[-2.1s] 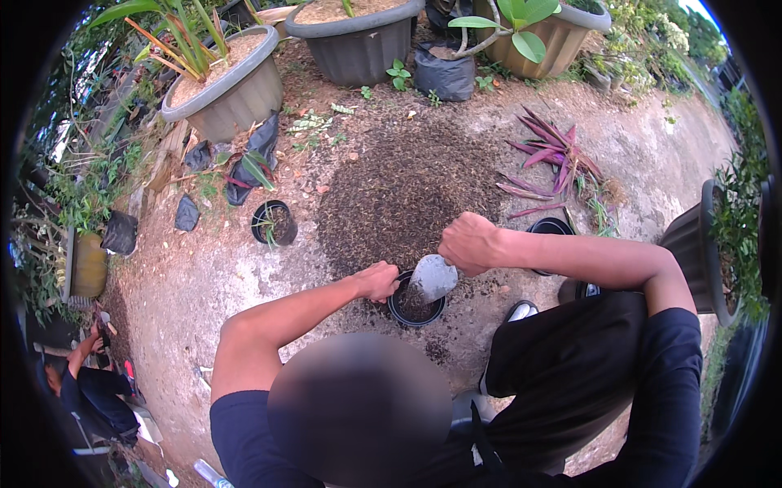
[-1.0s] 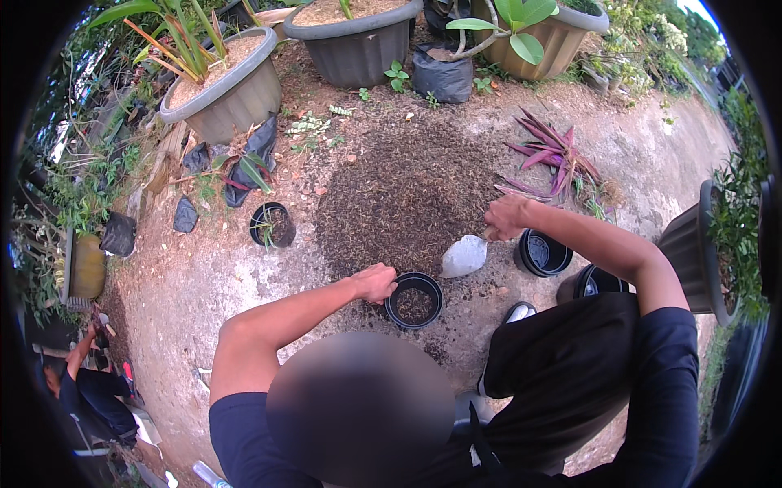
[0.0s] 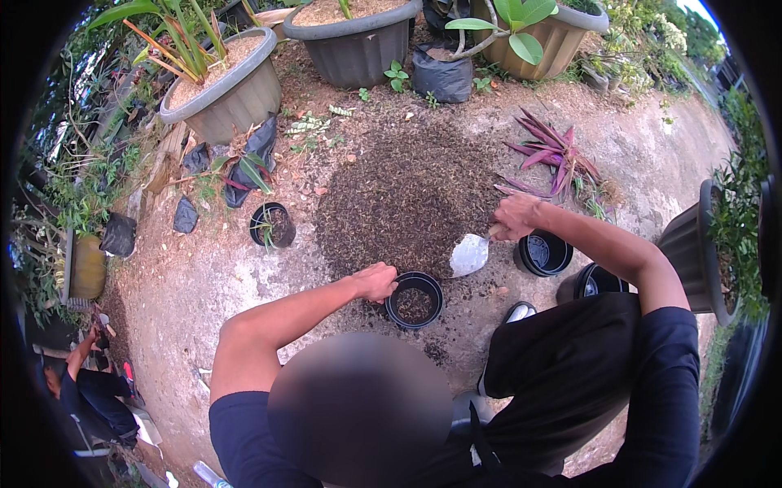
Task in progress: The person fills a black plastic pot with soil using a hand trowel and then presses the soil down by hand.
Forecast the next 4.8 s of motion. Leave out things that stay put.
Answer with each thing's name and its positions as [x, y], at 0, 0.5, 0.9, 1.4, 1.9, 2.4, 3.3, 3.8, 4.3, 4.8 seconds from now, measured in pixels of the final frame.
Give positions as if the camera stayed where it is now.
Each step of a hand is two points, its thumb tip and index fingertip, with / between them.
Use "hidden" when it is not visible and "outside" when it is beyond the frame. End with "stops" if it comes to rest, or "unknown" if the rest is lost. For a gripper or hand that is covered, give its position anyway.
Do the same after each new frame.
metal hand trowel with wooden handle: [472, 253] [454, 251] [431, 270] [432, 272] [453, 254] [491, 250] [465, 249] [472, 244] [444, 261] [420, 289]
right hand: [496, 241]/[504, 225] [481, 228]/[496, 206] [448, 251]/[455, 247] [455, 255]/[459, 247] [477, 233]/[487, 208] [502, 236]/[503, 211] [481, 239]/[499, 221] [496, 227]/[508, 208] [468, 239]/[478, 217] [438, 267]/[445, 264]

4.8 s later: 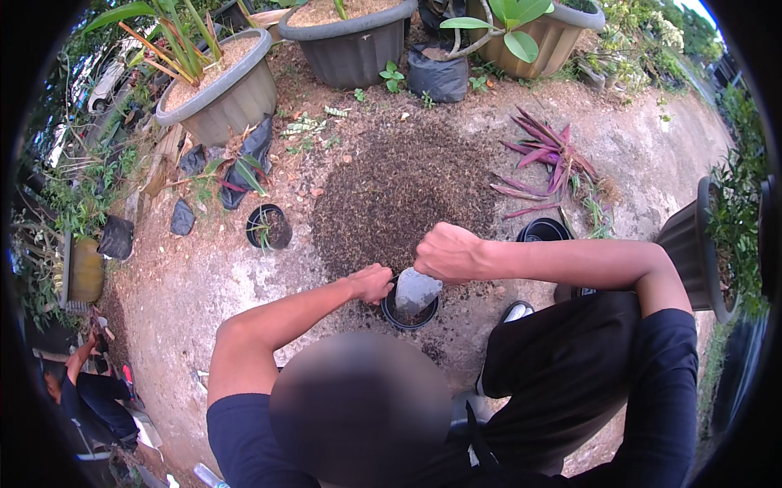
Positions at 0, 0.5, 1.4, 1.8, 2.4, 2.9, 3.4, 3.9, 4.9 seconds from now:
metal hand trowel with wooden handle: [417, 289] [462, 256] [470, 263] [464, 254] [453, 262] [454, 262] [461, 251] [460, 249] [438, 250]
right hand: [435, 267]/[442, 264] [487, 235]/[503, 208] [490, 251]/[505, 230] [486, 244]/[504, 224] [474, 261]/[493, 253] [477, 262]/[492, 251] [484, 246]/[500, 235] [484, 242]/[502, 232] [463, 234]/[483, 210]

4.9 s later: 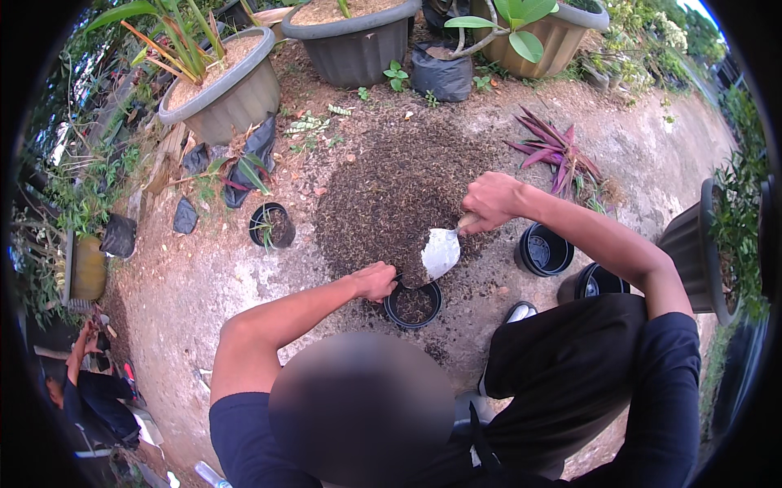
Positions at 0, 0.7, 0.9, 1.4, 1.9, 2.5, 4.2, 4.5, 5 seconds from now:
metal hand trowel with wooden handle: [441, 250] [416, 262] [434, 243] [470, 265] [460, 260] [463, 256] [491, 232] [497, 237] [461, 249]
right hand: [466, 235]/[487, 210] [446, 246]/[461, 227] [465, 228]/[487, 206] [490, 251]/[506, 229] [479, 253]/[503, 237] [483, 248]/[509, 238] [504, 221]/[514, 188] [510, 225]/[521, 197] [475, 239]/[505, 227]

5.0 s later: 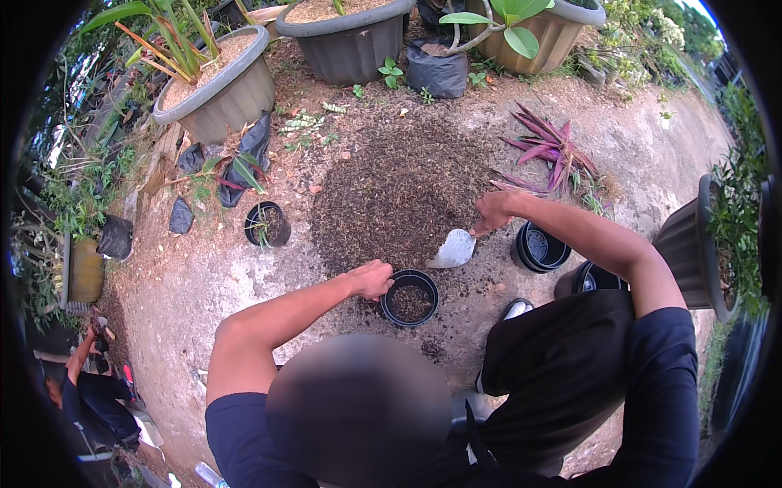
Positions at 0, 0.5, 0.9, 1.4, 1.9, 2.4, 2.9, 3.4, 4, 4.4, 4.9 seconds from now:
metal hand trowel with wooden handle: [458, 246] [462, 247] [456, 241] [416, 268] [450, 248] [470, 255] [452, 253] [449, 256] [459, 240] [444, 240] [428, 264]
right hand: [472, 236]/[502, 224] [483, 232]/[504, 218] [487, 220]/[503, 202] [438, 247]/[442, 239] [473, 231]/[488, 211] [490, 238]/[510, 218] [472, 246]/[491, 230] [469, 251]/[485, 238] [489, 226]/[503, 209] [474, 220]/[491, 198] [444, 249]/[446, 234]

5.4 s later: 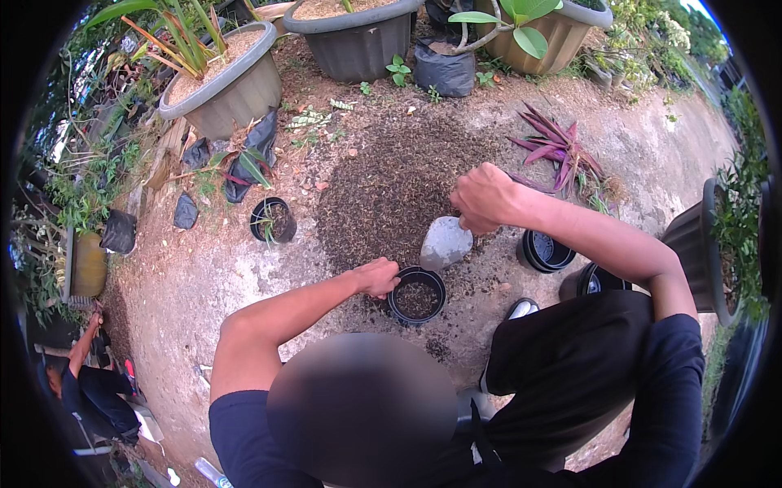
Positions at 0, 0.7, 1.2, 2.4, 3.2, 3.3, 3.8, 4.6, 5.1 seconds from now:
metal hand trowel with wooden handle: [448, 240] [460, 262] [471, 251] stops
small black plastic pot: [417, 295] [415, 302] [420, 304] [422, 306] [422, 306] [421, 303] [404, 224] [422, 188] [423, 188]
left hand: [399, 280]/[384, 290] [403, 283]/[386, 292] [408, 286]/[396, 287] [407, 311]/[401, 311] [403, 307]/[396, 313] [402, 303]/[396, 309] [386, 186]/[384, 191] [373, 155]/[393, 156] [369, 157]/[392, 153]
right hand: [473, 221]/[478, 209] [486, 243]/[484, 228] [431, 284]/[424, 276] [417, 302]/[403, 281] [415, 294]/[408, 279] [421, 288]/[416, 271] [425, 189]/[433, 185] [411, 174]/[403, 121] [416, 171]/[409, 130]

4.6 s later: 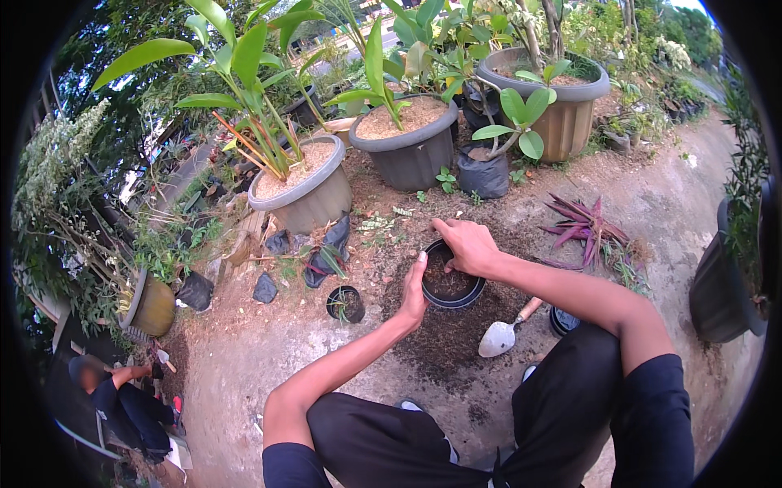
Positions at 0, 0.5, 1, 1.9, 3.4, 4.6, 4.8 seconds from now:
left hand: [420, 255]/[436, 256] [417, 257]/[435, 253] [426, 262]/[442, 259] [427, 263]/[437, 257] [427, 263]/[444, 264] [402, 263]/[430, 263] [405, 261]/[424, 258]
right hand: [448, 268]/[440, 230] [451, 266]/[444, 236] [453, 265]/[453, 244] [443, 297]/[454, 294] [442, 289]/[453, 285] [446, 296]/[439, 267] [450, 290]/[437, 259]

